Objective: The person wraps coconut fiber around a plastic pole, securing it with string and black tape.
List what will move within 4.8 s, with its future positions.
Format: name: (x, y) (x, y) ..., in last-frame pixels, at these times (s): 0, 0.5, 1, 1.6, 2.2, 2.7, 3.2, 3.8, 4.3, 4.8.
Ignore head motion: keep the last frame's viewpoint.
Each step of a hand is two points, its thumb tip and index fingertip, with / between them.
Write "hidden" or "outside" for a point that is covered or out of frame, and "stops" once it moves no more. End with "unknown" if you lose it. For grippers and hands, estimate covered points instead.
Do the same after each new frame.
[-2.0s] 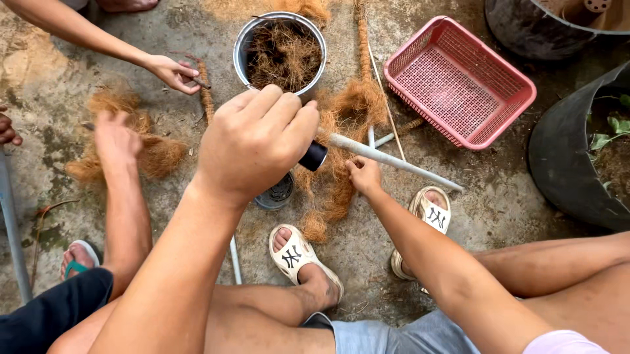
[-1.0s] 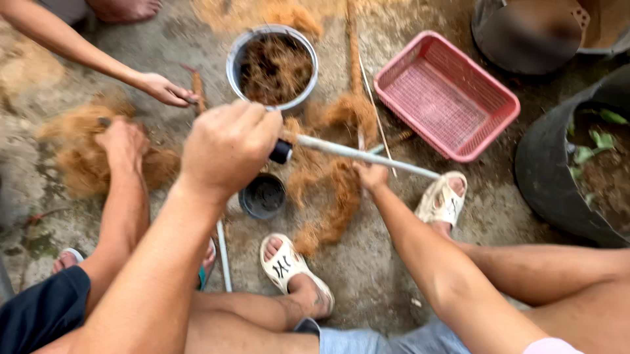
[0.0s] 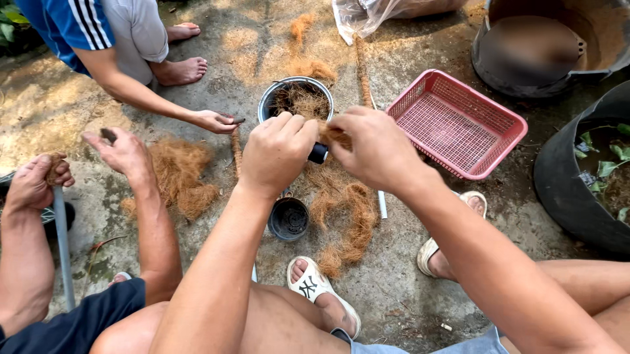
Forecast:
gray plastic pole with fiber-wrapped tip: (376, 167) (399, 171) (424, 175) (413, 168) (447, 169) (393, 168) (413, 171) (402, 170) (401, 171) (389, 169)
black thread spool: (318, 152) (321, 158) (324, 169) (311, 173) (310, 169) (317, 172) (320, 173) (320, 178) (313, 181) (310, 179)
tuft of brown coconut fiber: (333, 135) (344, 139) (329, 155) (321, 158) (332, 152) (341, 150) (327, 158) (322, 167) (319, 159) (407, 100)
left hand: (312, 131)/(306, 136) (320, 138)/(311, 143) (322, 144)/(321, 139) (314, 143)/(303, 156) (316, 140)/(302, 154) (320, 152)/(313, 152) (321, 152)/(317, 150) (323, 158)/(320, 153) (321, 158)/(311, 160) (316, 156)/(308, 159)
right hand: (331, 144)/(334, 134) (326, 155)/(324, 141) (316, 173)/(309, 158) (317, 173)/(316, 160) (345, 145)/(342, 148) (355, 148)/(349, 147) (331, 166)/(324, 149) (332, 175)/(326, 160) (321, 167)/(318, 158) (401, 103)/(394, 100)

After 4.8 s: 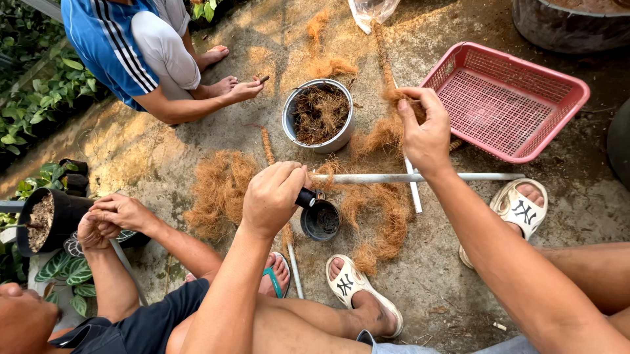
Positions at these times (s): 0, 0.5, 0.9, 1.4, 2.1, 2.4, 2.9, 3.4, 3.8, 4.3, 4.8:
gray plastic pole with fiber-wrapped tip: (384, 178) (399, 180) (400, 183) (402, 181) (442, 199) (415, 218) (358, 223) (327, 244) (321, 248) (321, 241) (322, 255)
black thread spool: (306, 198) (307, 198) (308, 203) (305, 202) (276, 245) (257, 254) (241, 254) (240, 227) (258, 211) (263, 198) (263, 206)
tuft of brown coconut fiber: (402, 100) (321, 184) (328, 182) (326, 178) (316, 202) (290, 203) (285, 216) (335, 169) (331, 182) (345, 165) outside
left hand: (310, 174)/(301, 179) (305, 180)/(303, 173) (307, 185)/(301, 183) (306, 180)/(300, 184) (278, 204)/(267, 218) (256, 212)/(247, 227) (250, 209)/(248, 240) (256, 190)/(252, 222) (271, 172)/(256, 206) (276, 168)/(266, 199) (276, 173)/(263, 202)
right hand: (395, 104)/(387, 103) (339, 184)/(319, 174) (322, 199)/(309, 165) (319, 188)/(315, 182) (312, 216)/(306, 205) (284, 224)/(278, 215) (293, 221)/(279, 197) (326, 155)/(314, 157) (305, 193)/(311, 190) (318, 179)/(325, 183) outside

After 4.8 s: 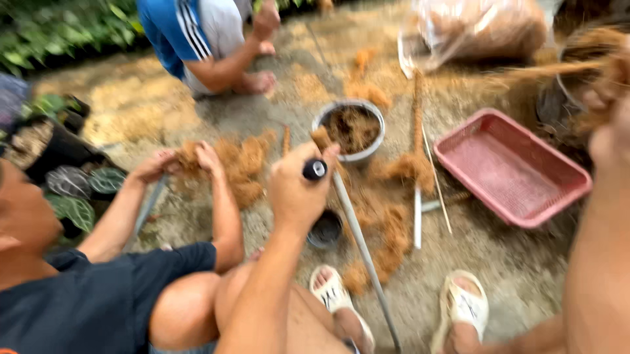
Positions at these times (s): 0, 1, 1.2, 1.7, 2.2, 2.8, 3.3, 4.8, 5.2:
gray plastic pole with fiber-wrapped tip: (356, 231) (318, 213) (319, 220) (346, 216) (383, 222) (390, 222) (409, 218) (389, 223) (387, 224)
black thread spool: (314, 170) (283, 208) (280, 206) (313, 172) (353, 163) (361, 158) (378, 163) (353, 157) (354, 156)
tuft of brown coconut fiber: (596, 69) (358, 212) (351, 188) (399, 115) (399, 150) (408, 151) (415, 129) (460, 98) (404, 151)
left hand: (338, 143)/(313, 167) (308, 177)/(280, 197) (303, 177)/(279, 201) (330, 152)/(309, 174) (372, 143)/(350, 172) (377, 136)/(357, 162) (409, 143)/(382, 168) (374, 139)/(356, 169) (374, 136)/(357, 169)
right hand: (608, 3)/(602, 14) (350, 212)/(345, 206) (353, 186)/(354, 187) (408, 99)/(394, 91) (408, 148)/(394, 140) (419, 144)/(426, 143) (411, 120)/(415, 131) (483, 96)/(472, 90) (434, 158)/(419, 144)

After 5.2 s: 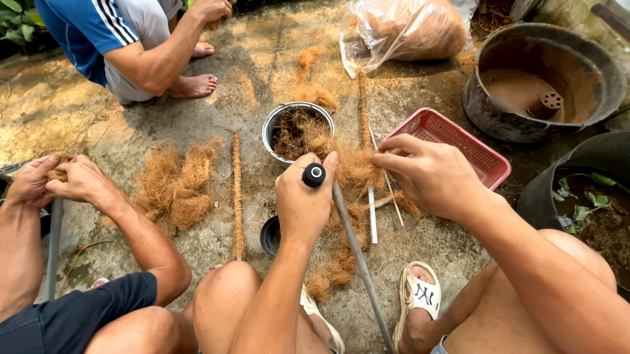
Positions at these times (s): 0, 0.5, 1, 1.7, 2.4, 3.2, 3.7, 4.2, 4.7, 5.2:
black thread spool: (314, 175) (313, 174) (316, 175) (315, 176) (316, 183) (296, 176) (298, 177) (296, 181) stops
tuft of brown coconut fiber: (362, 167) (415, 167) (354, 177) (344, 200) (339, 204) (367, 183) (346, 197) (337, 199) (335, 204) (348, 205)
left hand: (333, 154)/(318, 187) (332, 153)/(318, 183) (336, 155)/(322, 187) (339, 155)/(321, 184) (345, 161)/(321, 188) (318, 155)/(305, 188) (323, 157)/(310, 189) (319, 159)/(306, 191) stops
right hand: (390, 172)/(376, 159) (424, 163)/(416, 155) (370, 188)/(354, 176) (336, 194)/(332, 171) (320, 199)/(317, 196) (387, 170)/(385, 185) (360, 185)/(369, 179) (343, 192)/(339, 178) (319, 200)/(318, 188) (345, 181)/(333, 181)

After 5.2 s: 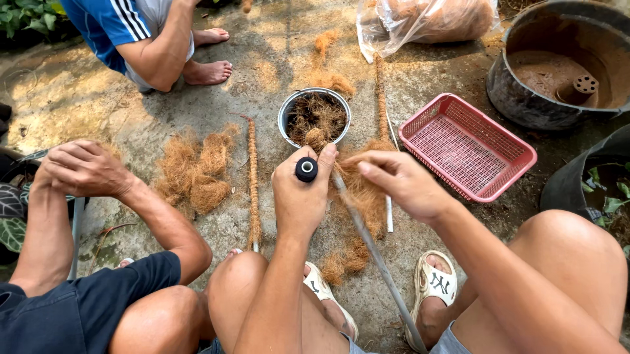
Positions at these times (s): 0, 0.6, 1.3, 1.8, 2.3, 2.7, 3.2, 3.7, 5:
gray plastic pole with fiber-wrapped tip: (365, 236) (366, 238) (368, 239) (374, 240) (369, 234) (374, 183) (292, 149) (391, 212) (268, 181)
black thread spool: (306, 169) (315, 166) (316, 173) (311, 176) (280, 178) (270, 169) (244, 180) (247, 184) (229, 206)
tuft of brown coconut fiber: (360, 192) (346, 188) (345, 179) (345, 168) (303, 136) (279, 138) (284, 147) (277, 156) (269, 181)
left hand: (332, 148)/(320, 182) (337, 145)/(323, 177) (342, 150)/(323, 180) (337, 150)/(325, 172) (291, 140)/(283, 155) (277, 131)/(269, 168) (265, 142)/(252, 174) (260, 148)/(261, 187) (252, 169)/(244, 205)
right hand: (358, 168)/(345, 168) (361, 175)/(343, 163) (326, 185)/(320, 179) (330, 178)/(327, 175) (292, 143)/(290, 133) (278, 148)/(290, 144) (284, 162)/(283, 160) (281, 177)/(278, 157) (276, 190)/(255, 159)

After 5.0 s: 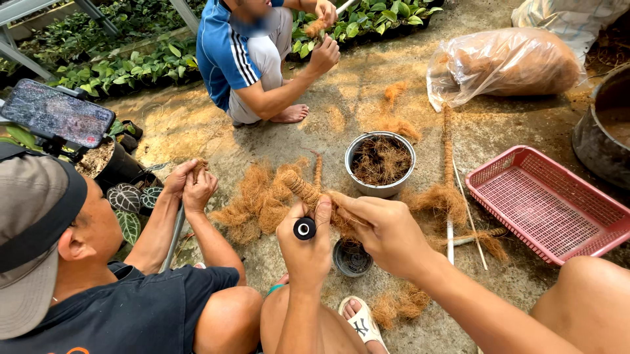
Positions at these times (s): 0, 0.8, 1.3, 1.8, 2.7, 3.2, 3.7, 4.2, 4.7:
gray plastic pole with fiber-wrapped tip: (340, 211) (413, 245) (363, 220) (357, 213) (348, 183) (395, 152) (399, 144) (457, 223) (534, 208)
black thread spool: (304, 228) (298, 226) (301, 225) (315, 226) (301, 244) (254, 278) (252, 289) (459, 61) (308, 158)
tuft of brown coconut fiber: (342, 211) (335, 213) (347, 211) (350, 216) (343, 179) (389, 143) (394, 136) (329, 251) (406, 186)
left hand: (328, 199)/(316, 229) (323, 201)/(315, 225) (328, 196)/(329, 195) (336, 198)/(332, 206) (185, 156)/(201, 155) (186, 150)/(201, 145) (184, 154)/(198, 145) (506, 69)/(462, 88) (330, 142)/(334, 156)
right hand: (346, 220)/(332, 191) (345, 225)/(330, 201) (359, 223)/(356, 183) (341, 213)/(327, 199) (356, 191)/(350, 167) (393, 158)/(398, 136) (399, 151)/(404, 126) (361, 251)/(335, 238) (423, 200)/(417, 166)

